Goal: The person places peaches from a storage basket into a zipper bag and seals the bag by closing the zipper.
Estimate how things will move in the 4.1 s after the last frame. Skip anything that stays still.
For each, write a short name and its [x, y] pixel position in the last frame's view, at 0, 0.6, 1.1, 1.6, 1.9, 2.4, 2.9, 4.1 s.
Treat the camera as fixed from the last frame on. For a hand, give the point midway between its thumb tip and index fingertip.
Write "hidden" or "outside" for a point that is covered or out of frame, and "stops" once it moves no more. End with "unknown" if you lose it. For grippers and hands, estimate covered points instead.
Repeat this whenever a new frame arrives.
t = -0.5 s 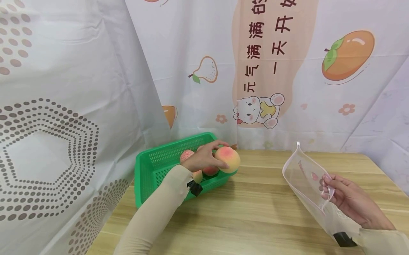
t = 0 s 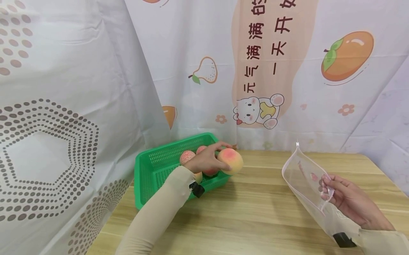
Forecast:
yellow-pink peach: [231, 161] [235, 162] [239, 163] [242, 165] [245, 165] [249, 165] [252, 165] [262, 168]
left hand: [232, 159] [237, 160] [241, 163] [244, 163] [247, 164] [251, 164] [254, 164] [264, 167]

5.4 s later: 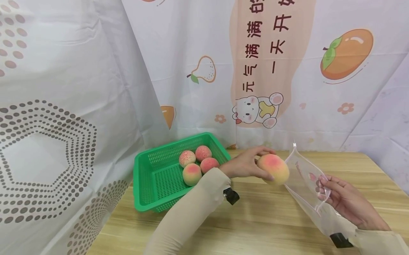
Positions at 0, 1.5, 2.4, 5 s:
yellow-pink peach: [273, 169] [285, 173] [289, 174] [322, 195]
left hand: [276, 168] [289, 171] [292, 173] [236, 154]
right hand: [323, 184] [321, 184] [320, 185] [339, 178]

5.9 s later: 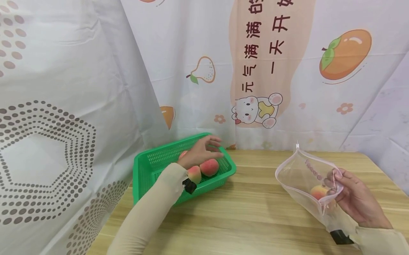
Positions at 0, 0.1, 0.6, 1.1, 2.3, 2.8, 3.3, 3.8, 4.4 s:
left hand: [221, 149] [220, 148] [213, 148] [207, 147] [196, 147] [190, 146] [187, 149] [185, 153] [186, 156]

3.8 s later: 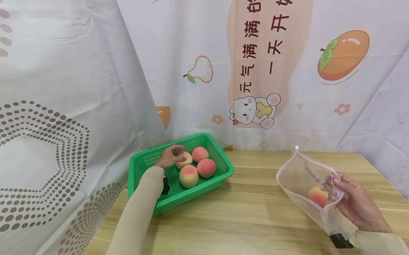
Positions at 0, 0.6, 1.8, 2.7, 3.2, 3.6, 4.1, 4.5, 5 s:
pale speckled peach: [184, 160] [184, 160] [185, 159] [184, 154] [188, 151] [191, 150] [194, 149] [198, 148] [202, 148]
left hand: [182, 154] [183, 157] [184, 158] [181, 151] [183, 148] [187, 147] [190, 145] [194, 145] [198, 145]

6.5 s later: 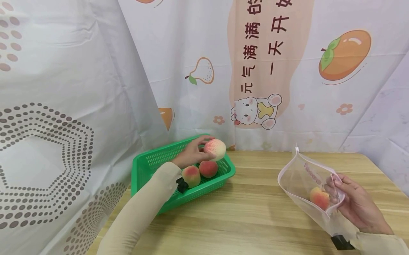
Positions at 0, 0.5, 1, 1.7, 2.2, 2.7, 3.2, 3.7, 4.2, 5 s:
pale speckled peach: [215, 150] [218, 150] [223, 152] [230, 155] [236, 158] [242, 160] [251, 162] [260, 165] [269, 168] [278, 172]
left hand: [214, 148] [218, 148] [222, 151] [230, 154] [236, 157] [242, 159] [252, 161] [262, 165] [271, 168] [281, 171]

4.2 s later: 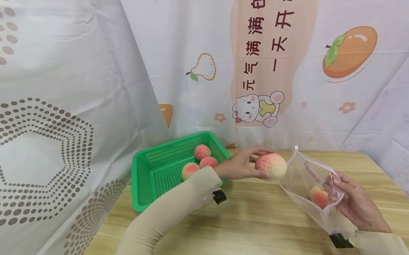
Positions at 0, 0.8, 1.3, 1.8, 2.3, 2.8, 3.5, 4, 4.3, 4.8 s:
pale speckled peach: [271, 167] [280, 170] [284, 173] [294, 185] [303, 197] stops
clear zipper bag with pink trim: [309, 186] [309, 186] [309, 186] [308, 191] [307, 195] stops
left hand: [273, 166] [283, 170] [286, 172] [281, 166] [256, 158] [238, 154] [223, 153] [211, 151] [205, 150] [197, 154]

